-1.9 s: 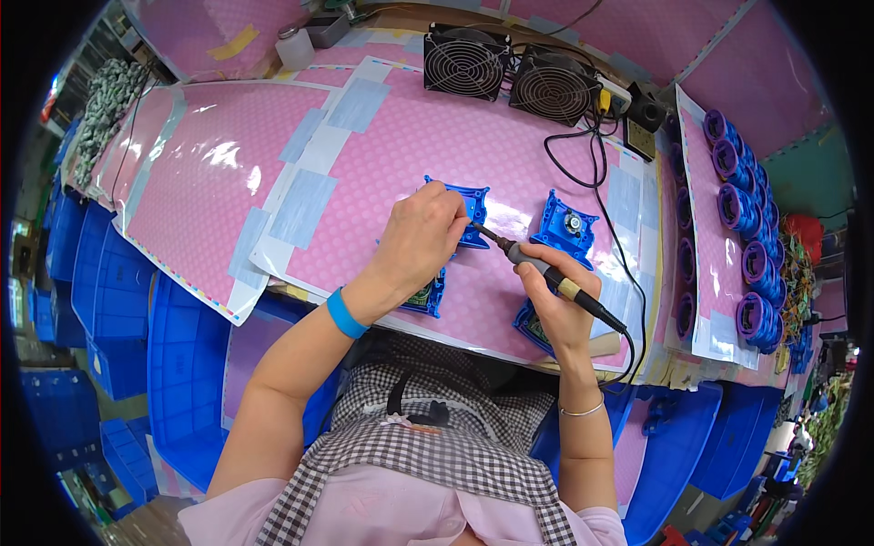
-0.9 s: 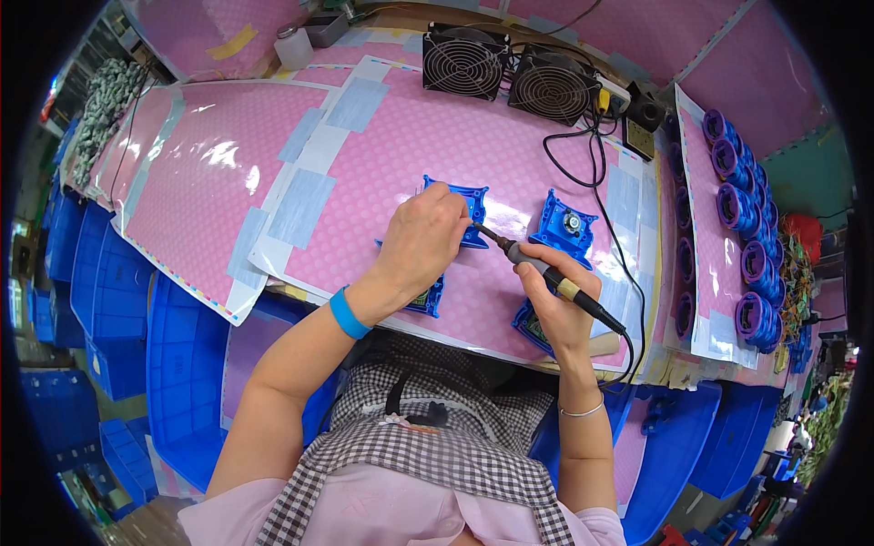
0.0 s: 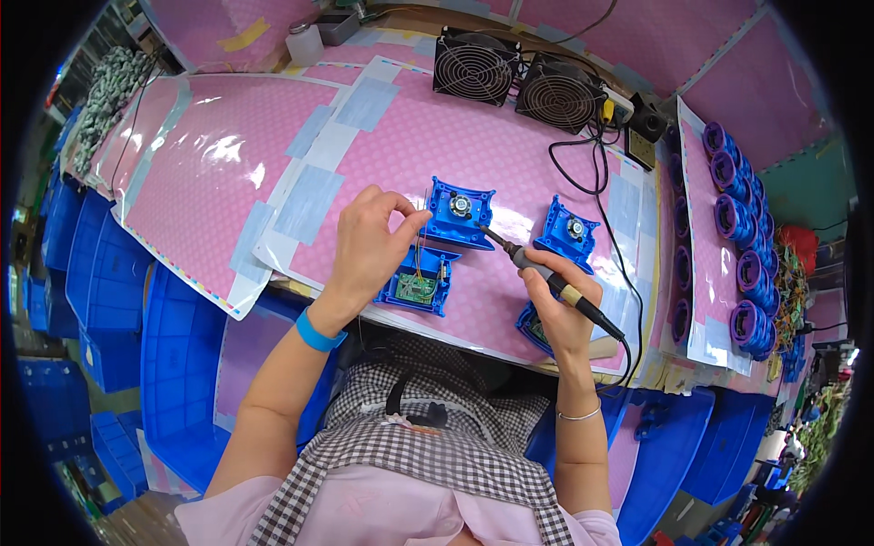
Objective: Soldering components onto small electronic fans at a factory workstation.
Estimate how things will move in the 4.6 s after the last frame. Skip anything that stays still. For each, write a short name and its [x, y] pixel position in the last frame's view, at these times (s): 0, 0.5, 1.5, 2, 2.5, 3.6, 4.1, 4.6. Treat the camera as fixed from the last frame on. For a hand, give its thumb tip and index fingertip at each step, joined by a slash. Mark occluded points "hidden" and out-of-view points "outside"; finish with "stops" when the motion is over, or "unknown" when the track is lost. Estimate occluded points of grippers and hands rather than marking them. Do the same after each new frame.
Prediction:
left hand: [421, 214]/[410, 213] [455, 219]/[455, 212] [461, 222]/[461, 213] [466, 221]/[465, 213] [467, 222]/[465, 215] [422, 210]/[414, 201] [441, 216]/[436, 208] [457, 230]/[456, 227]

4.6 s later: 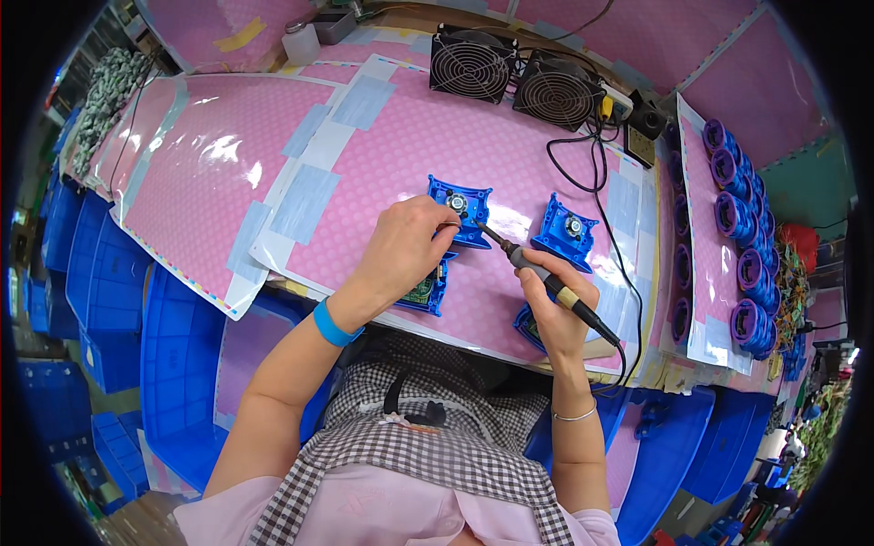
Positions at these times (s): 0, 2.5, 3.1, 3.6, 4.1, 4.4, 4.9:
soldering iron: [548, 278] [548, 279] [550, 280] [546, 280] [551, 281] [552, 281] [565, 284]
left hand: [452, 229]/[450, 225] [461, 229]/[460, 223] [459, 228]/[456, 222] [459, 228]/[455, 220] [458, 228]/[452, 220] [458, 227]/[454, 220] [406, 203]/[402, 199]
right hand: [526, 272]/[528, 253] [527, 271]/[528, 252] [527, 272]/[528, 252] [524, 273]/[526, 253] [527, 272]/[530, 252] [530, 272]/[533, 252] [545, 277]/[549, 256]

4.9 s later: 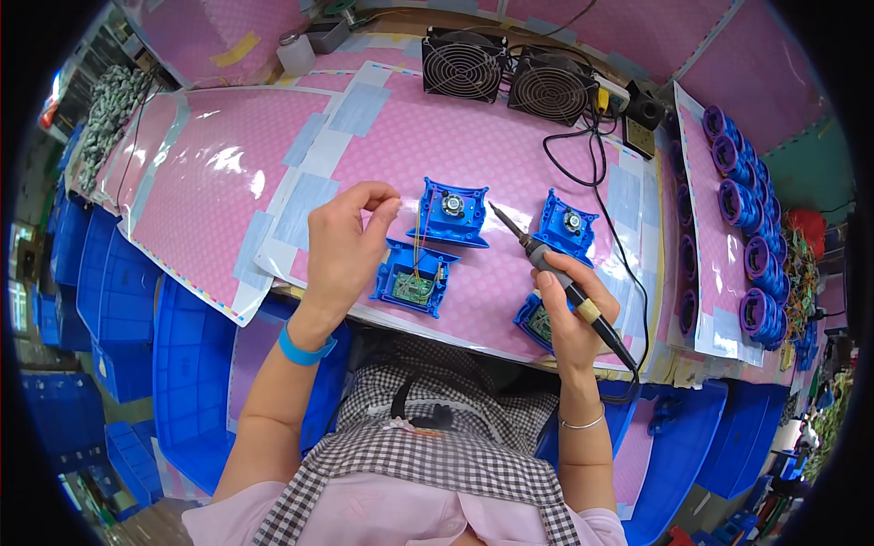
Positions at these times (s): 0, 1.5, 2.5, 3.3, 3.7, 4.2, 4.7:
soldering iron: [563, 280] [530, 274] [529, 273] [530, 273] [556, 276] [680, 314] [676, 323]
blue housing half with speaker: [452, 212] [452, 212] [452, 212] [452, 212] [452, 212] [452, 212] [349, 167]
blue housing half with circuit board: [412, 278] [412, 278] [412, 278] [412, 278] [412, 278] [421, 280] [285, 212]
left hand: [399, 206]/[395, 203] [438, 222]/[436, 210] [437, 221]/[435, 211] [439, 222]/[438, 211] [440, 219]/[438, 210] [447, 264]/[431, 246] [329, 199]/[328, 201]
right hand: [542, 273]/[546, 252] [500, 266]/[504, 248] [499, 263]/[502, 243] [504, 264]/[507, 244] [532, 267]/[534, 249] [684, 318]/[687, 291] [677, 322]/[676, 300]

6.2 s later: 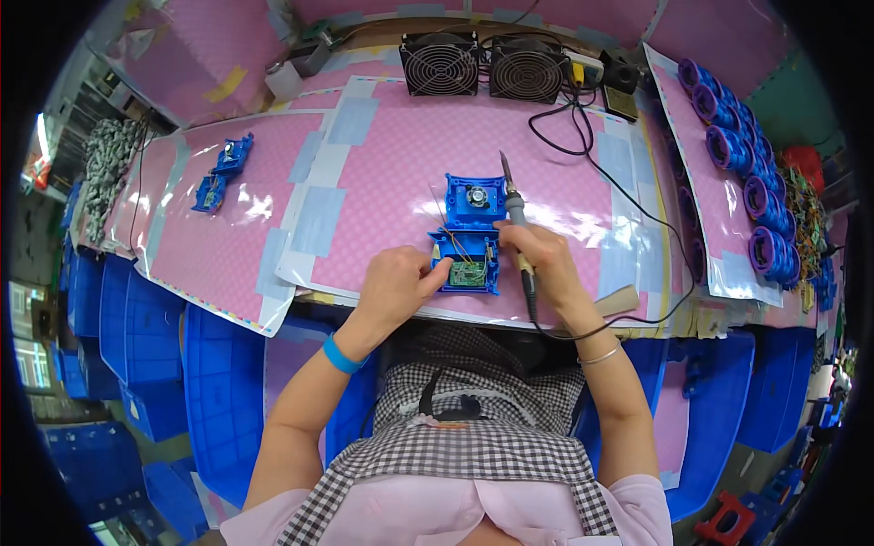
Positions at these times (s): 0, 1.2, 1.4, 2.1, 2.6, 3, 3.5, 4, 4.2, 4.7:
soldering iron: [520, 235] [583, 264] [560, 264] [557, 259] [557, 259] [554, 260] [577, 254] stops
left hand: [446, 266]/[425, 270] [425, 226]/[430, 220] [441, 215]/[444, 207] [441, 213]/[444, 206] [441, 215]/[444, 206] [445, 217]/[446, 208] [468, 219]/[472, 211] unknown
right hand: [514, 248]/[511, 240] [574, 255]/[564, 242] [541, 259]/[538, 240] [537, 249]/[534, 233] [537, 248]/[534, 232] [533, 249]/[531, 232] [557, 242]/[553, 227] [552, 244]/[549, 229] stops

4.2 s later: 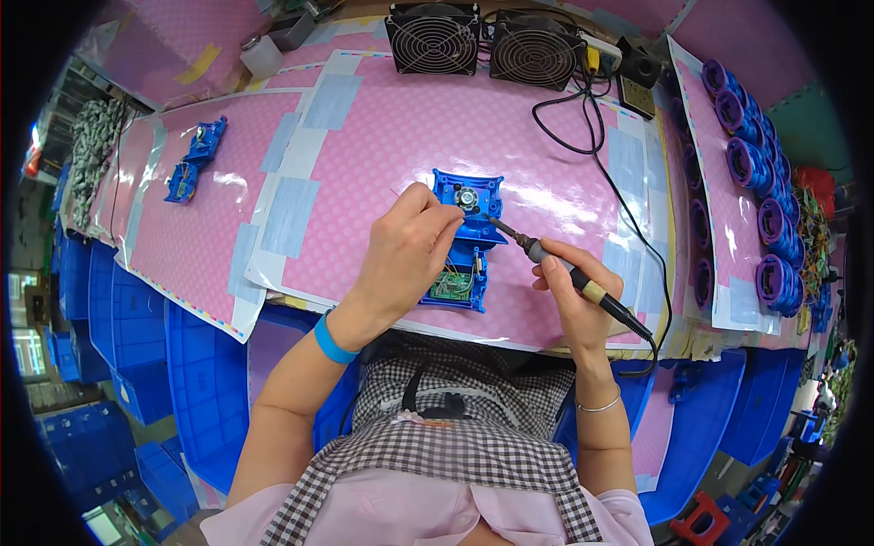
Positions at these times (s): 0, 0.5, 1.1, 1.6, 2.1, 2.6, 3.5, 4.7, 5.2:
left hand: [454, 222]/[460, 214] [460, 222]/[462, 215] [449, 211]/[442, 204] [460, 225]/[458, 213] [463, 224]/[464, 220] unknown

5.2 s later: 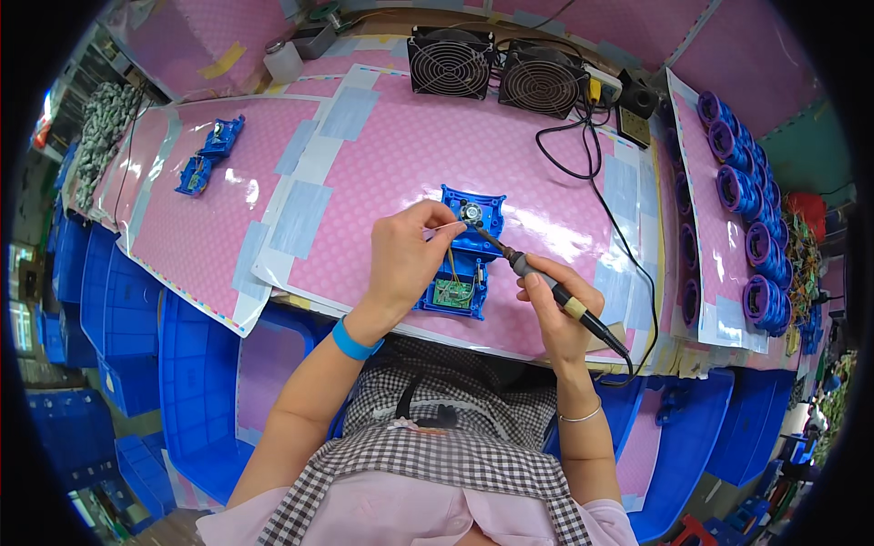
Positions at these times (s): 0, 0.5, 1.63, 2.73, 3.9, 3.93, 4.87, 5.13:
soldering iron: [550, 285] [548, 283] [548, 282] [597, 288] [656, 317] [663, 327] [722, 222] [567, 258]
blue housing half with speaker: [471, 218] [471, 218] [471, 218] [471, 218] [273, 122] [267, 120] [245, 131] [245, 131]
blue housing half with circuit board: [453, 285] [453, 285] [453, 285] [479, 291] [236, 162] [229, 164] [217, 176] [217, 176]
blue drum-shaped housing with purple rim: hidden hidden hidden hidden hidden hidden [695, 178] [505, 238]
left hand: [455, 221]/[450, 214] [457, 231]/[454, 220] [455, 229]/[454, 219] [478, 250]/[462, 236] [272, 144]/[272, 146] [260, 146]/[260, 147] [377, 228]/[371, 254] [465, 267]/[452, 257]
right hand: [529, 276]/[529, 256] [526, 272]/[526, 252] [525, 273]/[525, 252] [590, 281]/[590, 260] [656, 326]/[660, 298] [654, 327]/[658, 299] [701, 208]/[716, 207] [533, 260]/[549, 245]

